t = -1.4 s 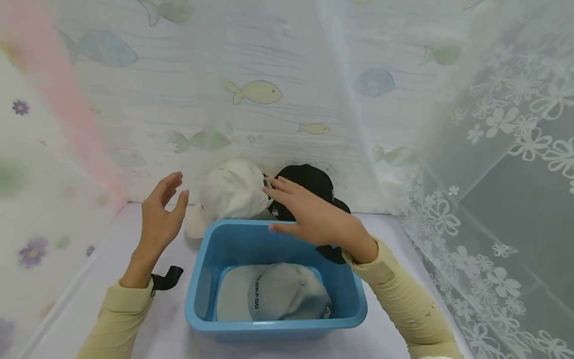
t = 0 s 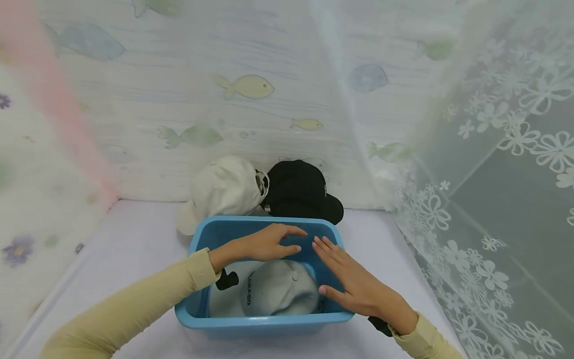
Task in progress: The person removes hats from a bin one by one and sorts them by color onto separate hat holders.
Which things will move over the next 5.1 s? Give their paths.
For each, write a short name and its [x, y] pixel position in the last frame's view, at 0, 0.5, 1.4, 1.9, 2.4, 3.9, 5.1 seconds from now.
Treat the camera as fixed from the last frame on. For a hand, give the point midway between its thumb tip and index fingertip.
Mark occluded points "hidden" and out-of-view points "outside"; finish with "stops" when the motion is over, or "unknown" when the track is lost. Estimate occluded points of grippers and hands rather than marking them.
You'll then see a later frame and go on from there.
off-white baseball cap with dark lettering: [267, 288] [267, 288] [273, 295] [274, 293] [280, 284] [268, 223] [207, 152]
left hand: [302, 242] [302, 269] [293, 287] [292, 278] [300, 260] [269, 184] [203, 114]
right hand: [314, 266] [321, 275] [323, 276] [324, 275] [324, 274] [326, 268] [327, 270]

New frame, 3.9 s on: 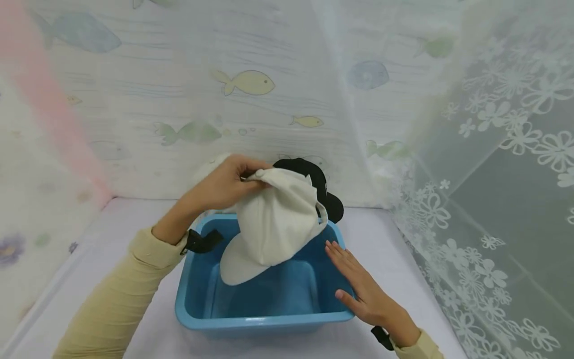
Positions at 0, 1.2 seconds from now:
off-white baseball cap with dark lettering: [273, 221] [207, 147]
left hand: [272, 181] [204, 108]

